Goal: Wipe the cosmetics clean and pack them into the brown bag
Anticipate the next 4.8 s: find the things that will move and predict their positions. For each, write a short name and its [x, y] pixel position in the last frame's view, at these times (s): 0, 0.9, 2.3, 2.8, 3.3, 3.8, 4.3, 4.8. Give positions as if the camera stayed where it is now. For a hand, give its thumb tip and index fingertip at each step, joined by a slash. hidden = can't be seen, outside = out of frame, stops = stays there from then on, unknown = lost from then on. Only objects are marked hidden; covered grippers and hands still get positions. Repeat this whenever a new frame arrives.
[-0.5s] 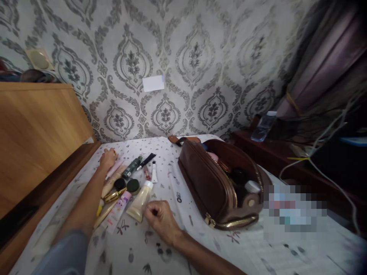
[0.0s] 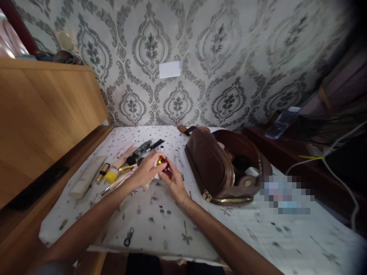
red jar with gold lid: [164, 165] [151, 190] [169, 178] [160, 181] [170, 174] [160, 177] [170, 174] [161, 172]
white wipe: [156, 168] [153, 170] [161, 173] [154, 170] [164, 170] [154, 172] [163, 168] [156, 177]
left hand: [163, 161]/[165, 156] [151, 166]/[155, 171] [163, 179]/[165, 167] [158, 169]/[160, 171] [161, 177]/[169, 164] [153, 168]/[161, 164] [158, 176]/[168, 169] [163, 177]/[163, 160]
right hand: [159, 171]/[162, 157] [151, 196]/[148, 179] [158, 180]/[164, 171] [153, 185]/[159, 171] [159, 178]/[166, 166] [156, 186]/[159, 166] [160, 179]/[165, 168] [164, 175]/[163, 166]

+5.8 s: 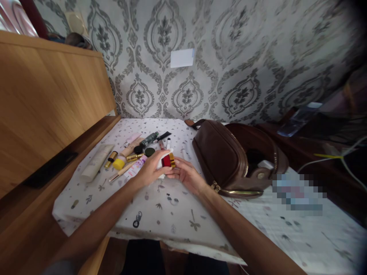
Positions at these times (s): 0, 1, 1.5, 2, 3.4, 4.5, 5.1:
red jar with gold lid: [168, 161] [168, 160] [171, 157] [173, 159] [239, 145] [238, 144] hidden
white wipe: [161, 166] [161, 164] [159, 178] [159, 165] hidden hidden hidden
left hand: [171, 167]/[173, 152] [174, 165]/[170, 159] [173, 161]/[172, 164] [159, 150]/[163, 145] [171, 162]/[167, 160] [171, 163]/[168, 162] [168, 162]/[169, 161]
right hand: [174, 161]/[170, 159] [171, 165]/[170, 158] [171, 165]/[173, 152] [180, 155]/[174, 159] [238, 148]/[240, 141] [238, 149]/[243, 142] [239, 133]/[238, 133]

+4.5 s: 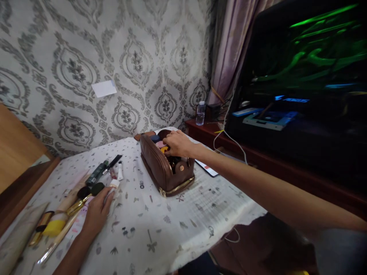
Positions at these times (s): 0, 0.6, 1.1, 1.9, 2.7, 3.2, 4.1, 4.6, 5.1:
white wipe: hidden hidden hidden hidden hidden hidden [62, 198] [72, 194] [83, 189]
large beige tube: [20, 238] [20, 238] [20, 238] hidden [29, 218] stops
left hand: [114, 193]/[116, 191] [112, 192]/[116, 190] [13, 208]/[19, 204] unknown
right hand: [164, 153]/[167, 146] [152, 144]/[154, 143] [116, 215]/[114, 221] [107, 219]/[110, 224] [101, 213]/[108, 218] [104, 203]/[110, 211] [104, 201]/[110, 209] [106, 200]/[110, 207] [111, 190]/[112, 189]

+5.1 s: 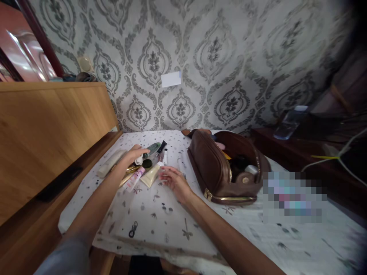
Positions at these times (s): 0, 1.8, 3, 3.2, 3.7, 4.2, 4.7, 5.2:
white wipe: [139, 159] [141, 174] [157, 166] [155, 167] [164, 179] [152, 188] [174, 183] [150, 184]
dark green bottle: [153, 148] [158, 171] [163, 172] [161, 172] [173, 175] [165, 182] stops
left hand: [150, 151]/[147, 151] [149, 151]/[151, 159] [167, 166]/[163, 160] [165, 166]/[163, 160] [168, 187]/[165, 178] [158, 193]/[153, 190] [178, 193]/[174, 177] [158, 189]/[153, 181]
right hand: [162, 169]/[161, 168] [158, 180]/[163, 174] [165, 171]/[161, 176] [165, 171]/[157, 177] [168, 168]/[166, 168] [174, 171]/[171, 176] [175, 176]/[179, 185] [173, 180]/[174, 180]

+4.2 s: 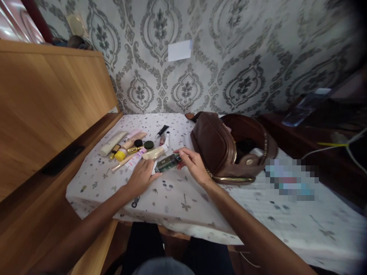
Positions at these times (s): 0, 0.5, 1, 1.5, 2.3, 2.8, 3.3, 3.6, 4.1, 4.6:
white wipe: [154, 167] [177, 163] [152, 164] [159, 161] [163, 160] [156, 159] [162, 161] [170, 167] [158, 157] [164, 160]
dark green bottle: [168, 162] [167, 162] [166, 163] [168, 162] [170, 163] [167, 161] [172, 161] [176, 164] [171, 160] [175, 160]
left hand: [160, 172]/[155, 169] [180, 172]/[177, 158] [160, 169]/[155, 161] [164, 169]/[160, 161] [167, 169]/[164, 158] [161, 165]/[159, 155] [168, 155]/[160, 156] [175, 157]/[173, 160] [162, 147]/[162, 150] [167, 146]/[167, 153]
right hand: [178, 151]/[175, 156] [179, 156]/[181, 165] [177, 159]/[177, 160] [176, 159]/[181, 166] [175, 161]/[181, 166] [177, 161]/[179, 163] [178, 158]/[182, 164] [176, 160]/[181, 166] [176, 163]/[177, 159] [178, 160]/[183, 160]

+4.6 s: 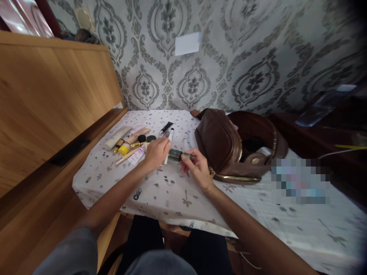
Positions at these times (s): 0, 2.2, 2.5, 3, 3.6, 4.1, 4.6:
white wipe: [166, 156] hidden [233, 138] [227, 141] stops
dark green bottle: [177, 156] [250, 128] outside [260, 121] [231, 119] [226, 122] [225, 120]
right hand: [181, 155]/[186, 156] [288, 142]/[284, 134] outside [265, 113]/[268, 102] [233, 112]/[230, 107] [230, 114]/[226, 109] [227, 118]/[219, 114]

